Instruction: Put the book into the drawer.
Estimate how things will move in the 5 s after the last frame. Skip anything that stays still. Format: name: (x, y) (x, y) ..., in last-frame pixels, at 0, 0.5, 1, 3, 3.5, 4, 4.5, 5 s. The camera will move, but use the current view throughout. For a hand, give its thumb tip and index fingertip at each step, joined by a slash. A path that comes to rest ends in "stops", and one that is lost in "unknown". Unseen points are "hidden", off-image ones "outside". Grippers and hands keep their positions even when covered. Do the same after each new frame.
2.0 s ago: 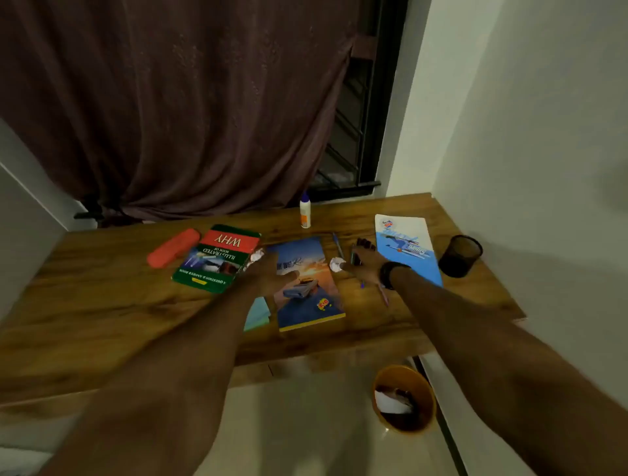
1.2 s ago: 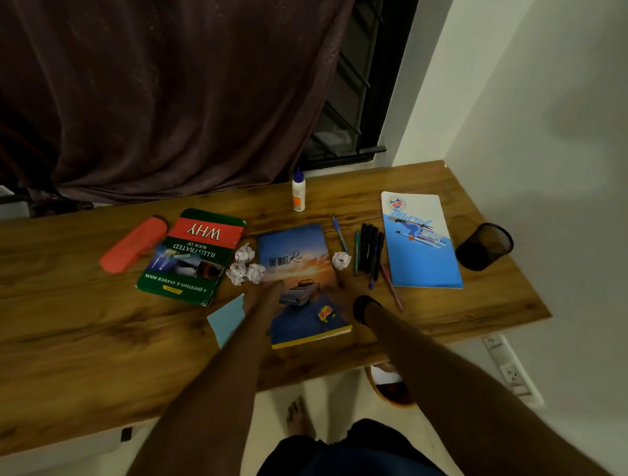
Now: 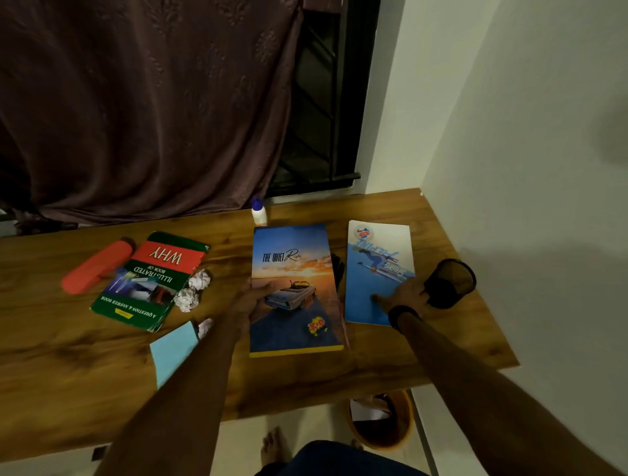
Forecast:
notebook with sunset car cover: (293, 288) (278, 301) (241, 270) hidden hidden hidden hidden hidden
blue and white skiing notebook: (380, 270) (372, 256) (295, 290) (147, 276) (171, 285) (245, 343) (305, 419) outside
green and red WHY book: (151, 280) (151, 280) (151, 280) (87, 282) (97, 276) hidden hidden hidden
left hand: (277, 287)/(275, 286) (260, 299)/(256, 295) (253, 285)/(271, 288) (94, 293)/(104, 291) (100, 297)/(128, 298) (218, 355)/(222, 337) (292, 441)/(287, 416) outside
right hand: (370, 297)/(413, 284) (387, 273)/(403, 265) (313, 303)/(320, 285) (147, 276)/(156, 260) (169, 290)/(184, 266) (259, 349)/(274, 304) (345, 449)/(345, 406) (373, 433)/(364, 439)

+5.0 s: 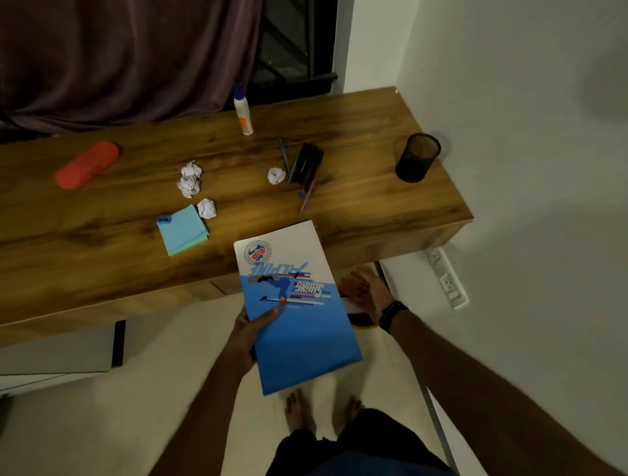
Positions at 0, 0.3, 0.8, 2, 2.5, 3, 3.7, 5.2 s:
blue and white skiing notebook: (295, 305) (306, 329) (319, 351) (317, 373) (332, 428) (353, 404) (348, 298) (302, 295)
green and red WHY book: hidden hidden hidden hidden hidden hidden (413, 294) (340, 324)
wooden desk drawer: (345, 257) (345, 257) (343, 261) (343, 269) (351, 290) (365, 302) (347, 296) (355, 301)
left hand: (285, 312)/(276, 299) (297, 334)/(291, 320) (313, 355)/(305, 344) (309, 378)/(301, 364) (323, 446)/(320, 420) (358, 438)/(342, 401) (285, 316)/(283, 328) (277, 327)/(260, 318)
right hand: (355, 268)/(348, 278) (351, 270)/(349, 273) (340, 274)/(344, 269) (333, 289)/(335, 286) (356, 336)/(354, 339) (376, 389)/(362, 361) (370, 308)/(367, 299) (343, 286)/(355, 285)

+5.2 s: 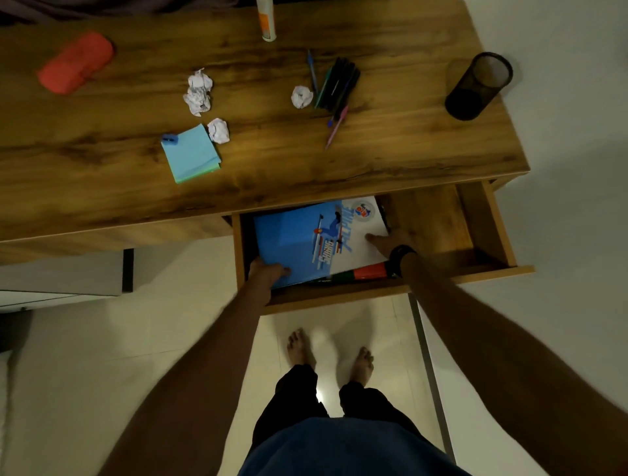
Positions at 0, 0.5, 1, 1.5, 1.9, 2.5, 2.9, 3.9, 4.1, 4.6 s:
blue and white skiing notebook: (319, 240) (319, 229) (315, 233) (317, 236) (300, 234) (359, 216) stops
green and red WHY book: (361, 274) (360, 256) (422, 231) (452, 232) (407, 224) (328, 238) (306, 236) (300, 229) (305, 224) (305, 224)
wooden desk drawer: (383, 247) (383, 247) (383, 247) (383, 247) (383, 247) (383, 247) (383, 247) (383, 247) (383, 247) (374, 232)
left hand: (292, 271)/(274, 259) (289, 249)/(272, 239) (282, 259)/(259, 247) (312, 271)/(318, 231) (330, 234)/(329, 240) (300, 259)/(281, 239) (285, 254)/(256, 236) (304, 247)/(278, 200) (320, 310)/(306, 227) (315, 272)/(289, 200)
right hand: (367, 234)/(378, 234) (389, 259)/(390, 233) (477, 223)/(474, 216) (515, 236)/(511, 228) (466, 237)/(461, 228) (380, 255)/(378, 245) (345, 252)/(351, 240) (292, 237)/(306, 206) (328, 289)/(322, 232) (355, 262)/(358, 204)

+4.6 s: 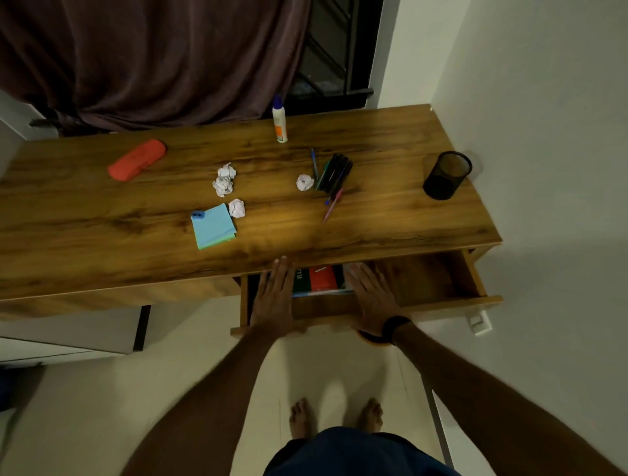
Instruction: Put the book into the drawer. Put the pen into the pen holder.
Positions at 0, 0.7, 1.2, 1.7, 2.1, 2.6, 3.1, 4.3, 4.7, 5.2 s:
wooden desk drawer: (363, 294) (367, 272) (361, 268) (361, 268) (361, 268) (361, 268) hidden hidden hidden hidden
bunch of dark pens and markers: (336, 175) (336, 175) (336, 175) (336, 175) (336, 175) (336, 175) (336, 175) (343, 172) (346, 163) (348, 159)
teal pen: (323, 175) (323, 175) (323, 175) (323, 175) (323, 175) (323, 175) (323, 175) hidden (341, 175) (343, 161)
left hand: (310, 330)/(289, 265) (271, 251)/(290, 262) (281, 242)/(284, 257) (254, 235)/(226, 249) (250, 224)/(234, 228) (281, 198)/(261, 192) (318, 181)/(300, 170) (337, 169)/(338, 170) (343, 164)/(344, 171) (348, 166)/(344, 166)
right hand: (347, 322)/(348, 269) (370, 256)/(368, 255) (368, 241)/(365, 246) (280, 252)/(278, 255) (292, 238)/(295, 238) (327, 205)/(324, 206) (330, 200)/(339, 194) (346, 177)/(344, 183) (346, 164)/(347, 171) (351, 166)/(356, 167)

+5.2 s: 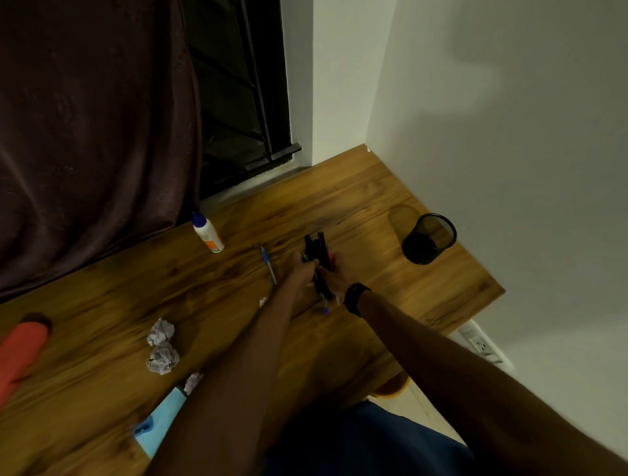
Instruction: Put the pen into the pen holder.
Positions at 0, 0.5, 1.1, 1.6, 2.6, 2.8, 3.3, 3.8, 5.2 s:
bunch of dark pens and markers: (320, 267) (346, 263) (408, 230) (452, 196) (435, 226) stops
teal pen: (306, 257) (330, 266) (371, 256) (394, 251) (420, 226) (405, 211) (430, 214) hidden (426, 221)
black marker: hidden hidden (377, 242) (397, 234) (450, 199) (468, 197) hidden hidden hidden
blue ballpoint pen: (269, 265) (269, 265) (269, 265) (269, 265) (269, 265) (269, 265) (269, 265) (269, 265) (288, 250)
left hand: (317, 264)/(308, 260) (340, 262)/(338, 258) (374, 244)/(382, 239) (398, 236)/(402, 230) (435, 217)/(433, 205) (416, 201)/(413, 189) (445, 209)/(438, 195) (415, 236)/(404, 217) (264, 275)/(261, 266)
right hand: (322, 266)/(325, 260) (345, 260)/(340, 258) (405, 239)/(403, 224) (444, 208)/(445, 190) (446, 188)/(449, 200) (468, 187)/(475, 203) (464, 232)/(463, 215) (434, 228)/(433, 213) (288, 260)/(289, 269)

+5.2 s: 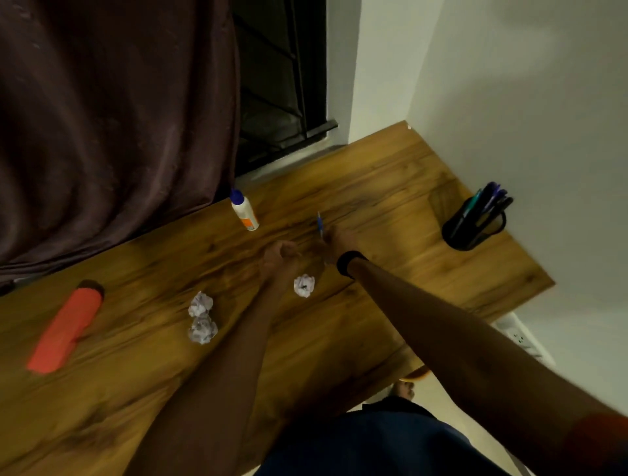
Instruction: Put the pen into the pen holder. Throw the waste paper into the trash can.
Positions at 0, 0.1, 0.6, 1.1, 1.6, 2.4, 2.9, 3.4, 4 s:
blue ballpoint pen: (321, 232) (343, 224) (547, 178) (512, 200) hidden hidden hidden hidden hidden
crumpled paper ball: (304, 286) (304, 286) (304, 286) (304, 286) (304, 286) hidden hidden (273, 300) (407, 370)
crumpled paper ball: (233, 358) (233, 358) (233, 358) (233, 358) (233, 358) (233, 358) (246, 336) (281, 319) (428, 394)
pair of crumpled paper balls: (202, 318) (202, 318) (202, 318) (202, 318) (202, 318) (202, 318) (208, 305) (246, 313) (388, 382)
left hand: (297, 256)/(294, 247) (317, 246)/(315, 238) (405, 231)/(405, 222) (406, 230)/(402, 224) (314, 285)/(307, 281) (199, 308)/(173, 306) (217, 305)/(204, 295) (243, 292)/(251, 289) (399, 357)/(391, 357)
right hand: (322, 241)/(322, 250) (339, 228)/(344, 234) (515, 184)/(530, 190) (486, 208)/(501, 199) (348, 278)/(346, 271) (247, 323)/(244, 312) (233, 343)/(244, 331) (270, 295)/(263, 305) (410, 367)/(401, 375)

